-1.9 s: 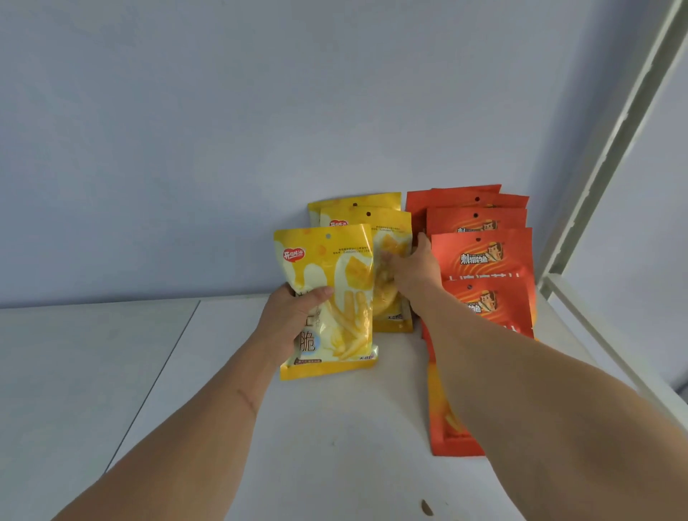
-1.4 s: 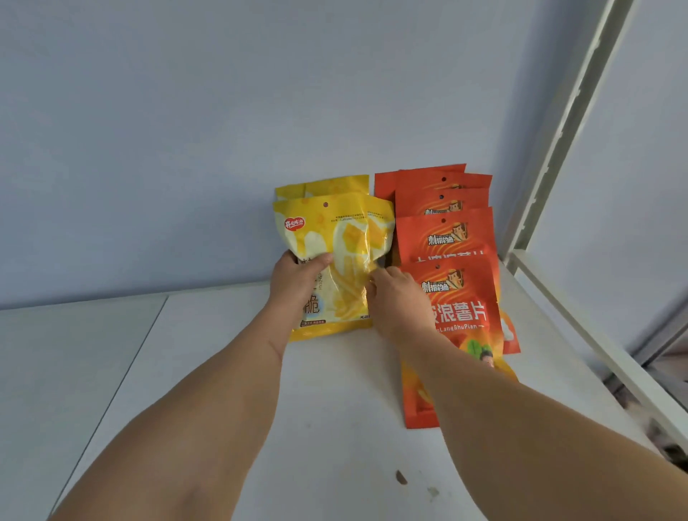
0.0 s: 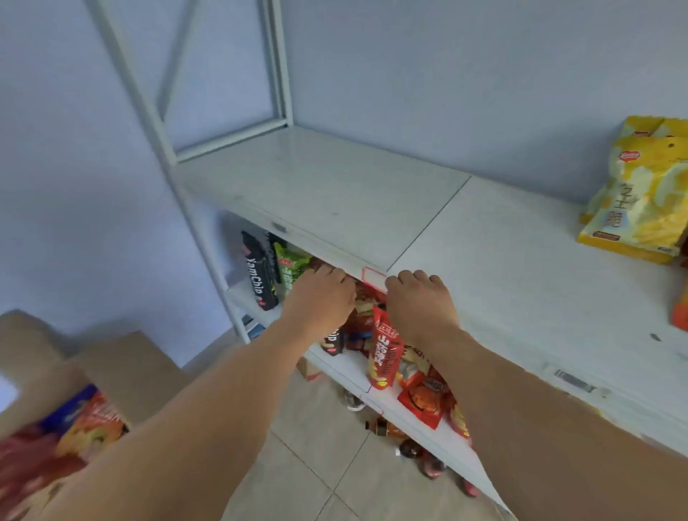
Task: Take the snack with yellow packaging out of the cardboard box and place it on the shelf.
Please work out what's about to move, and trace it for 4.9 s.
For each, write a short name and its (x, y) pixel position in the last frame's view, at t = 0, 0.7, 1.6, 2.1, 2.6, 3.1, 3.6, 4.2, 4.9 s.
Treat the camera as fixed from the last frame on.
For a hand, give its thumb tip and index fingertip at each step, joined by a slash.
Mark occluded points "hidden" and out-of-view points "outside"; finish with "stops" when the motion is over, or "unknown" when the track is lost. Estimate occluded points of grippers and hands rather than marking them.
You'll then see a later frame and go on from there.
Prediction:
yellow cheese crisp bag: hidden outside outside outside outside outside outside (209, 209) (522, 134)
yellow cheese crisp bag: hidden outside outside outside outside outside outside (192, 338) (502, 207)
left hand: (356, 287)/(347, 284) outside outside outside outside outside outside (227, 222)/(237, 221) (518, 140)/(518, 142)
right hand: (399, 295)/(391, 285) (49, 463)/(59, 461) outside outside outside outside outside (220, 357)/(249, 341) (503, 229)/(508, 227)

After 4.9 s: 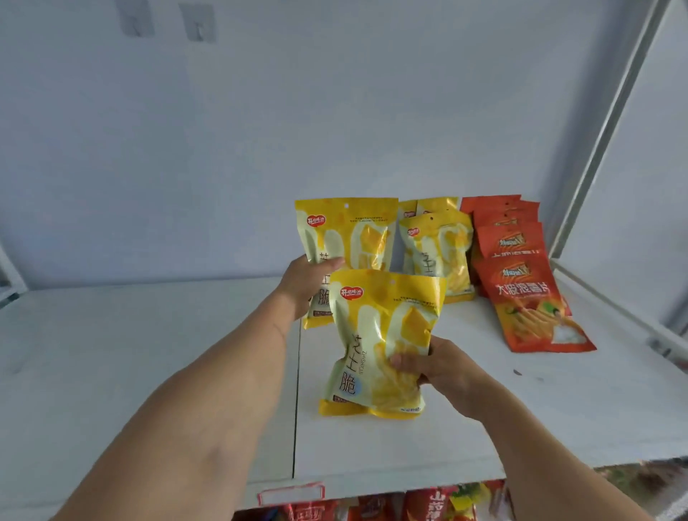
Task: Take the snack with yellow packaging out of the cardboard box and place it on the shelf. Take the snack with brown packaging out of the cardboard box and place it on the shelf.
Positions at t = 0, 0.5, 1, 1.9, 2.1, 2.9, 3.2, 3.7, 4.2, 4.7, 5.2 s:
yellow cheese crisp bag: (346, 252) (367, 236) (363, 236) (363, 217) stops
yellow cheese crisp bag: (382, 344) (385, 289) (384, 292) (369, 259) (369, 260) (361, 267) stops
left hand: (345, 258)/(342, 256) (361, 243)/(361, 251) (364, 238)/(360, 242) (331, 240)/(328, 248) (333, 251)/(330, 256) (338, 278)/(333, 281) (300, 352)/(292, 349) outside unknown
right hand: (389, 360)/(386, 349) (392, 299)/(388, 294) (392, 298)/(387, 296) (372, 264)/(374, 259) (371, 264)/(373, 259) (370, 267)/(387, 261) (342, 345)/(337, 339) outside unknown

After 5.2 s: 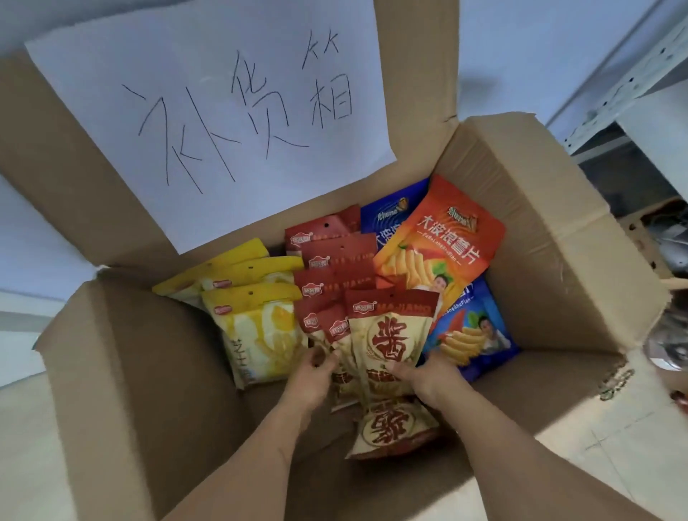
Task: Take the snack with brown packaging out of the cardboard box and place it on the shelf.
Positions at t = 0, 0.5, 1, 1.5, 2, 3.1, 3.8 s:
brown Majiang chip bag: (389, 344) (439, 316) (457, 314) (460, 313) (562, 232) hidden hidden
brown Majiang chip bag: (344, 346) (366, 344) (377, 347) (374, 328) (362, 317) hidden hidden
left hand: (339, 346)/(327, 343) (364, 361)/(357, 356) (393, 365)/(391, 364) (399, 356)/(394, 359) (370, 340)/(361, 323) unknown
right hand: (385, 364)/(412, 354) (428, 320)/(435, 328) (446, 313)/(459, 315) (454, 306)/(458, 311) (542, 245)/(537, 248) unknown

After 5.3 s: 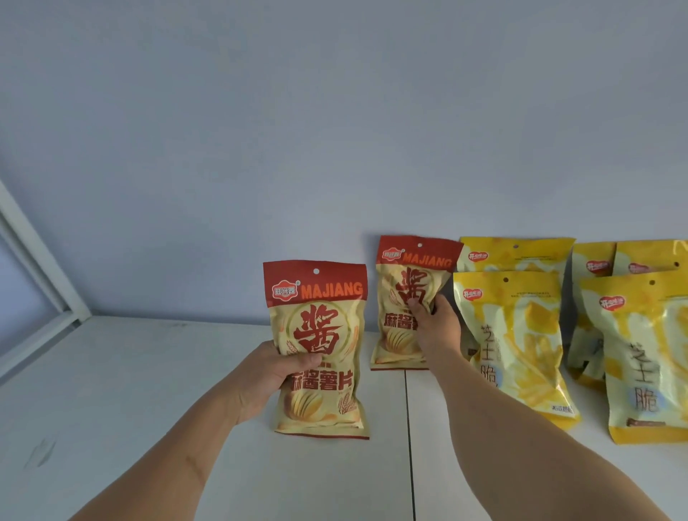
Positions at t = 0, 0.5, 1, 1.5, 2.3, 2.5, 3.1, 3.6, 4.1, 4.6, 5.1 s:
brown Majiang chip bag: (318, 349) (321, 329) (324, 305) (329, 292) (331, 308) stops
left hand: (329, 358)/(327, 348) (328, 339)/(329, 328) (333, 314)/(332, 305) (340, 299)/(337, 294) outside outside unknown
right hand: (413, 298)/(416, 300) (415, 317)/(447, 307) (375, 360)/(379, 362) (376, 351)/(379, 355) outside/(220, 514) outside unknown

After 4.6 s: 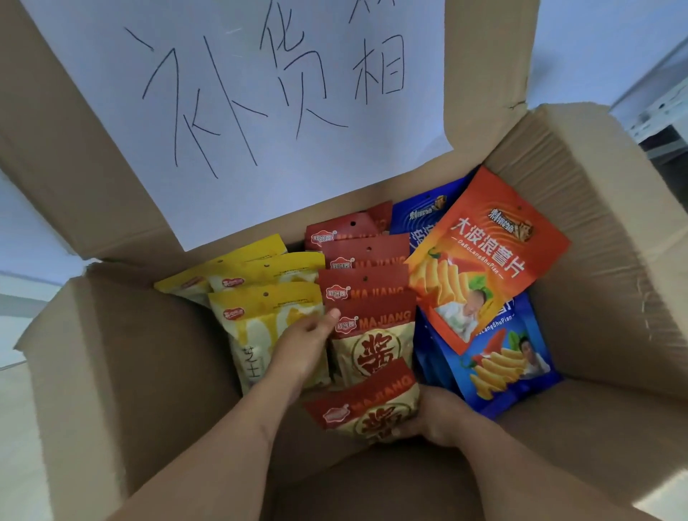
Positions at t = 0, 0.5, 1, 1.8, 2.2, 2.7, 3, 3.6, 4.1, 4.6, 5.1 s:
brown Majiang chip bag: (371, 408) (392, 435) (537, 393) hidden hidden hidden hidden hidden hidden hidden hidden
brown Majiang chip bag: (374, 344) (391, 357) (476, 275) hidden hidden hidden hidden hidden hidden hidden hidden
left hand: (336, 306)/(335, 316) (382, 375)/(382, 360) (444, 272)/(424, 269) unknown
right hand: (392, 432)/(390, 402) (417, 446)/(409, 417) (532, 457)/(498, 374) unknown

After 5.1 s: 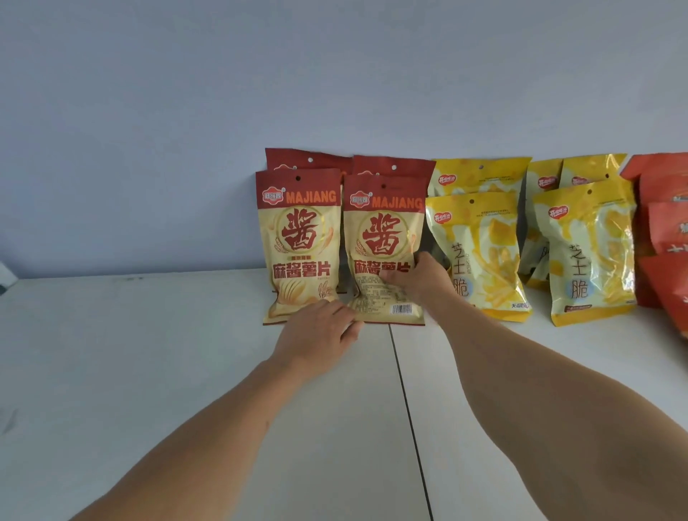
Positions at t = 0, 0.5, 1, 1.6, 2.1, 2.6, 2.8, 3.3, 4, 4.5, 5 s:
brown Majiang chip bag: (385, 249) (398, 265) stops
left hand: (359, 318)/(350, 318) (283, 405)/(270, 390) unknown
right hand: (378, 273)/(403, 266) (364, 377)/(358, 361) outside unknown

